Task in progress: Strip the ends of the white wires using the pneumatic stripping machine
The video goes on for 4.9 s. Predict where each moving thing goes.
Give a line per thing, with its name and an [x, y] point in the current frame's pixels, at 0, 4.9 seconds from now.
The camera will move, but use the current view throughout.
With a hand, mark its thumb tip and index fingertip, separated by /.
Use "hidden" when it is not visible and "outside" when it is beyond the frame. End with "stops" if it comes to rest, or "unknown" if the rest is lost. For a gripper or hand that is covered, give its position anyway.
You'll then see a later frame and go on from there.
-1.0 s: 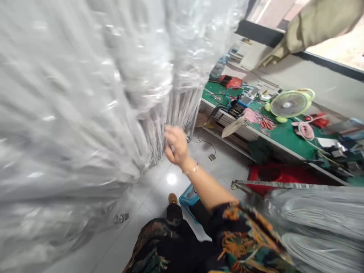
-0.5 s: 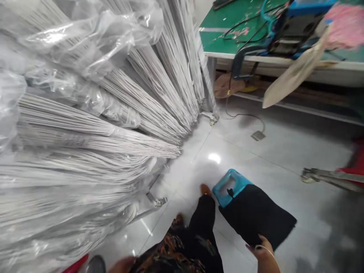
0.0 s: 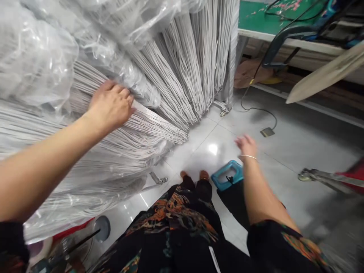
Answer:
bundle of white wires: [122, 114] [153, 75]
clear plastic cover: [34, 64] outside
left hand: [143, 111]/[138, 102] [243, 41]/[243, 50]

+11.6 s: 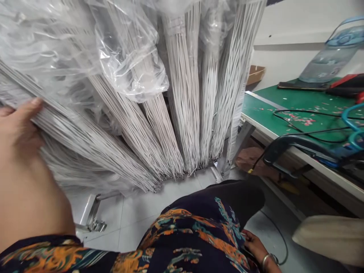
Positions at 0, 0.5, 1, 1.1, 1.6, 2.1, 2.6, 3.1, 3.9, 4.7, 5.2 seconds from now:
bundle of white wires: hidden hidden [125, 148] [148, 154] [228, 224] [256, 268] [274, 213] [258, 190] [264, 195] [264, 182] [269, 153]
single white wire: hidden hidden hidden hidden hidden hidden hidden hidden [281, 215] [313, 194] [315, 212]

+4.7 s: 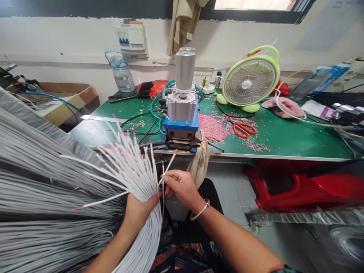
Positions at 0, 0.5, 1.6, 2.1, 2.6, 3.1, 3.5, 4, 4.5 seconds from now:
bundle of white wires: [142, 201] [116, 189] [150, 188] [128, 180] [146, 189] [127, 185] [127, 175] [131, 178] [143, 192]
single white wire: [164, 178] [168, 202] [175, 200] [178, 199] [177, 204] hidden hidden hidden hidden
single white wire: hidden hidden [169, 179] [170, 194] hidden hidden hidden hidden hidden
single white wire: hidden hidden hidden hidden [162, 173] [165, 190] [170, 191] [178, 192] [174, 189]
left hand: [161, 191]/[158, 182] [131, 184]/[124, 176] [165, 191]/[160, 179] [141, 175]/[139, 170] [164, 191]/[160, 188] [143, 179]/[139, 172] [139, 165]/[135, 157] [146, 174]/[141, 166] [158, 190]/[156, 187]
right hand: [163, 178]/[160, 182] [183, 153]/[179, 156] [171, 162]/[166, 167] [185, 145]/[181, 148] [177, 165]/[171, 166] [180, 151]/[176, 154] [185, 145]/[184, 150] [185, 153]/[184, 156] [182, 155]/[176, 158]

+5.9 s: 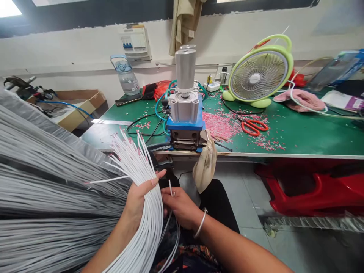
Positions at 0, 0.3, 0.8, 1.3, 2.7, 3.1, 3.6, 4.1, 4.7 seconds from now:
bundle of white wires: [147, 201] [139, 187] [146, 169] [154, 181] [151, 189] [135, 182] [141, 178] [148, 189] [148, 190]
single white wire: hidden [173, 197] [176, 184] [183, 193] hidden hidden hidden hidden hidden
single white wire: hidden hidden hidden hidden [168, 168] [173, 187] [179, 188] [178, 186] hidden
left hand: [158, 179]/[161, 171] [146, 165]/[143, 161] [149, 146]/[148, 143] [170, 176]/[162, 170] [165, 180]/[162, 175] [131, 161]/[131, 158] [148, 164]/[144, 157] [164, 188]/[160, 183] [165, 187]/[159, 182]
right hand: [159, 193]/[155, 203] [185, 164]/[179, 169] [192, 148]/[188, 151] [191, 167]/[184, 170] [173, 170]/[170, 179] [188, 151]/[185, 155] [191, 155]/[187, 161] [185, 154]/[180, 159] [182, 167]/[180, 172]

